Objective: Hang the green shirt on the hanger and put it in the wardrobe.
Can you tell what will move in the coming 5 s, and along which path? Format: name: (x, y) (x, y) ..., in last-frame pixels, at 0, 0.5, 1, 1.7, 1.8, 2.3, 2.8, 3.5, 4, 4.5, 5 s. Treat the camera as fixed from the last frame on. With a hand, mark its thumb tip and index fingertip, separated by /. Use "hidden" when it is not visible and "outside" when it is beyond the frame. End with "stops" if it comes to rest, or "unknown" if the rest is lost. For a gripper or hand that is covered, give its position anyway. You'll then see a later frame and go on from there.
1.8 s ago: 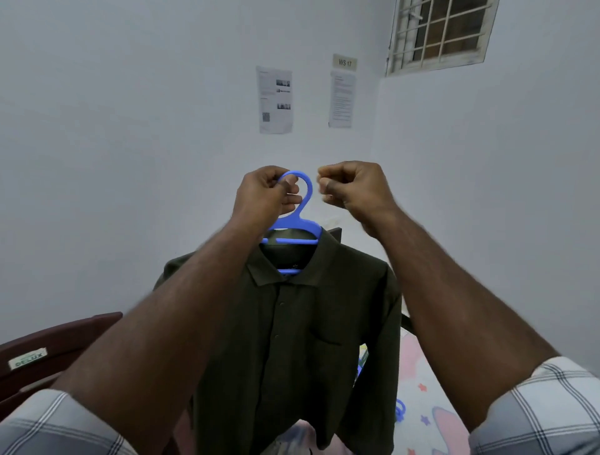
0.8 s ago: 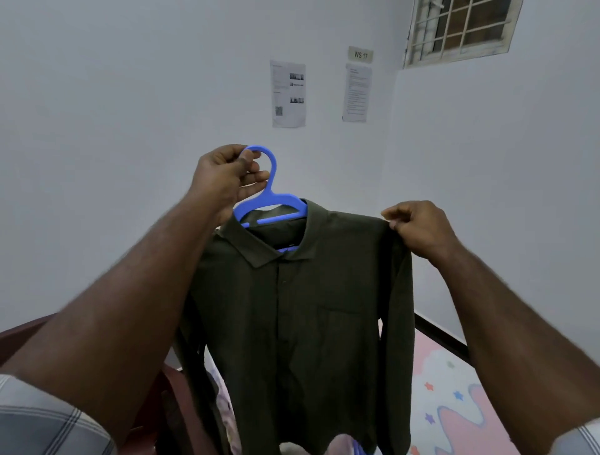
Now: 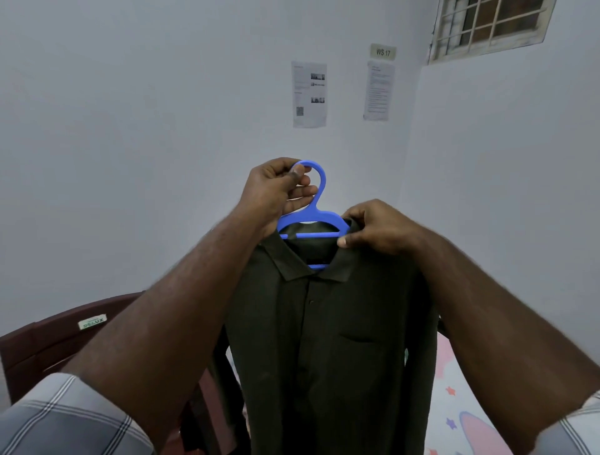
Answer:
dark green shirt: (328, 342) (330, 336) (337, 329) (330, 340) (334, 336) (333, 346) (309, 325) (292, 324) (292, 321) (261, 325) (119, 415)
blue plastic hanger: (312, 214) (324, 204) (342, 200) (359, 213) (359, 211) (335, 216) (292, 193) (279, 194) (273, 177) (227, 163) (25, 175)
left hand: (299, 170)/(307, 170) (259, 179)/(261, 174) (232, 251)/(235, 246) (239, 233)/(240, 236) (236, 229)/(237, 232) (289, 238)/(295, 239) (248, 214)/(251, 220) (236, 212)/(241, 218) (175, 240)/(178, 242) (86, 236)/(94, 234) outside
right hand: (339, 245)/(336, 233) (345, 227)/(344, 211) (361, 224)/(361, 208) (376, 239)/(375, 228) (375, 239)/(374, 227) (354, 238)/(353, 225) (421, 252)/(411, 246) (366, 237)/(363, 231) (364, 216)/(362, 213) (330, 210)/(324, 202) (219, 234)/(209, 199)

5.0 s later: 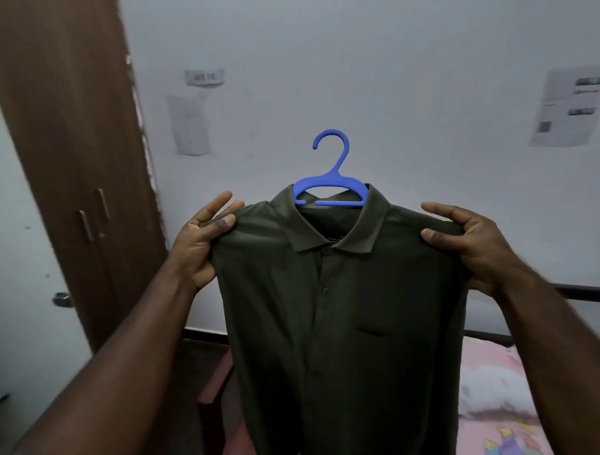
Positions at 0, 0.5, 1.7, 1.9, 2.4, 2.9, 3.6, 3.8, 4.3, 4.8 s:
dark green shirt: (337, 324) (104, 353) outside outside outside outside outside outside outside outside
blue plastic hanger: (332, 178) (113, 194) outside outside outside outside outside outside outside outside
left hand: (233, 219)/(233, 196) (8, 250)/(15, 224) outside outside outside outside outside outside outside outside
right hand: (425, 235)/(423, 208) (219, 244)/(239, 190) outside outside outside outside outside outside outside outside

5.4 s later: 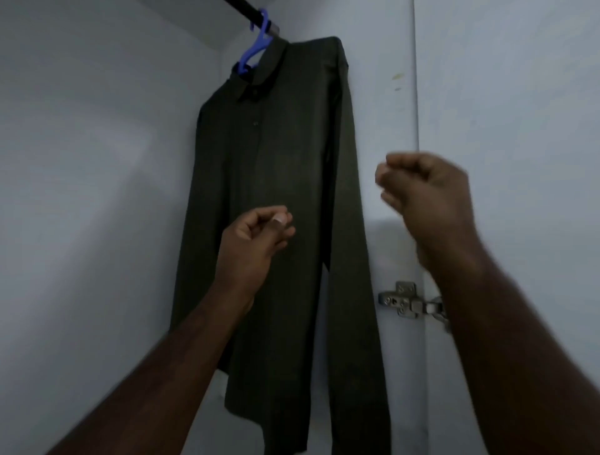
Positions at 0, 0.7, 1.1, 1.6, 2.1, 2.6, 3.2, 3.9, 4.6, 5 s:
dark green shirt: (277, 192) (277, 192) (283, 226) (284, 236) (328, 268) (283, 265) (282, 234) (267, 222) (276, 230) (274, 232)
left hand: (280, 216)/(285, 210) (349, 390)/(320, 373) (338, 412)/(329, 408) (349, 415)/(330, 404) outside outside (193, 454)/(196, 454) (252, 397)/(245, 393) (163, 364)/(155, 356) (174, 340)/(177, 336)
right hand: (380, 169)/(385, 158) (426, 419)/(430, 406) (406, 440)/(408, 432) (403, 434)/(408, 429) outside outside outside (315, 411)/(318, 400) (203, 348)/(211, 334) (208, 335)/(217, 323)

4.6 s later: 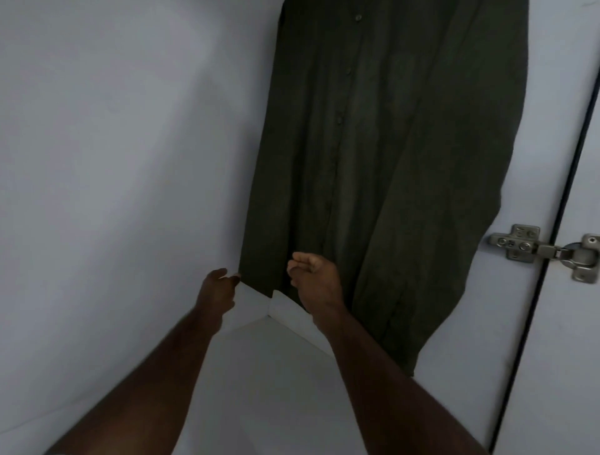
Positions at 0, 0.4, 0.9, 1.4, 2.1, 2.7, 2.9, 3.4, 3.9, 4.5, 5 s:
dark green shirt: (375, 155) (372, 157) (370, 168) (376, 172) (362, 180) (353, 165) (368, 150) (407, 143) (408, 140) (409, 139) (399, 141)
left hand: (238, 279)/(226, 272) (247, 259)/(249, 256) (253, 264)/(241, 257) (261, 252)/(250, 255) (236, 274)/(234, 269) (178, 278)/(182, 253) (207, 311)/(217, 278) (227, 257)/(239, 258) (265, 290)/(254, 263) (224, 256)/(242, 254) (239, 268)/(250, 262)
right hand: (289, 269)/(292, 257) (287, 258)/(291, 247) (288, 247)/(293, 233) (305, 247)/(306, 234) (332, 224)/(313, 232) (264, 236)/(256, 232) (205, 227)/(206, 250) (271, 249)/(262, 252) (312, 265)/(305, 263) (282, 252)/(279, 249) (292, 241)/(301, 221)

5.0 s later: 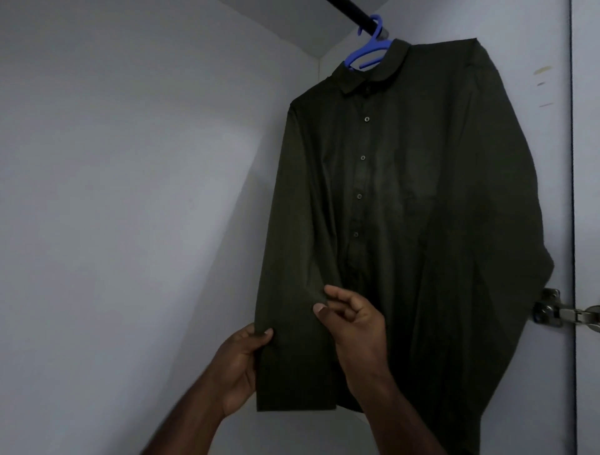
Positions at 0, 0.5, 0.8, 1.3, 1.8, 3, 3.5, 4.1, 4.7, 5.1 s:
dark green shirt: (394, 225) (401, 227) (402, 229) (403, 227) (407, 220) (422, 225) (416, 226) (412, 227) (404, 224) (400, 226)
left hand: (275, 330)/(285, 325) (271, 336)/(279, 330) (272, 332)/(279, 321) (301, 327)/(305, 319) (326, 349)/(318, 327) (312, 344)/(302, 351) (303, 336)/(306, 334) (314, 330)/(303, 324) (329, 342)/(325, 322) (330, 345)/(330, 337)
right hand: (317, 306)/(324, 289) (327, 325)/(333, 312) (322, 329)/(325, 318) (348, 341)/(339, 328) (382, 337)/(378, 328) (378, 357)/(374, 350) (370, 347)/(371, 337) (366, 331)/(364, 331) (345, 332)/(348, 307) (336, 340)/(343, 311)

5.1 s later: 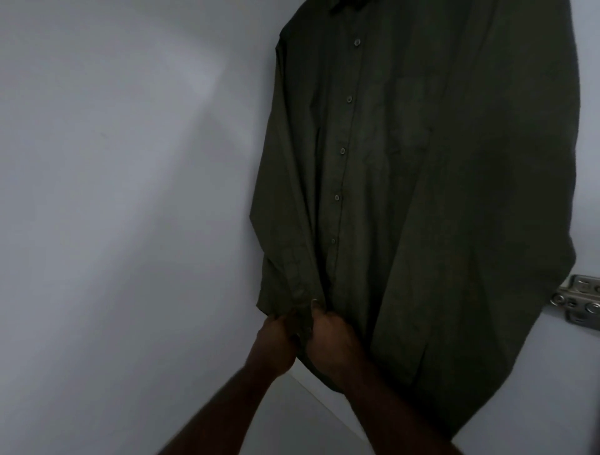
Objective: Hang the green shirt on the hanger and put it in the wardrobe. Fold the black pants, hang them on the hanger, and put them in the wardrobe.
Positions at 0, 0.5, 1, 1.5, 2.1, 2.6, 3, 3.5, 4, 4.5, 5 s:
dark green shirt: (394, 188) (386, 176) (379, 187) (379, 187) hidden hidden hidden hidden hidden hidden hidden
left hand: (296, 331)/(297, 320) (278, 334)/(257, 293) (318, 312)/(285, 258) outside/(597, 306) unknown
right hand: (303, 326)/(314, 291) (285, 326)/(298, 278) (312, 317)/(328, 258) outside unknown

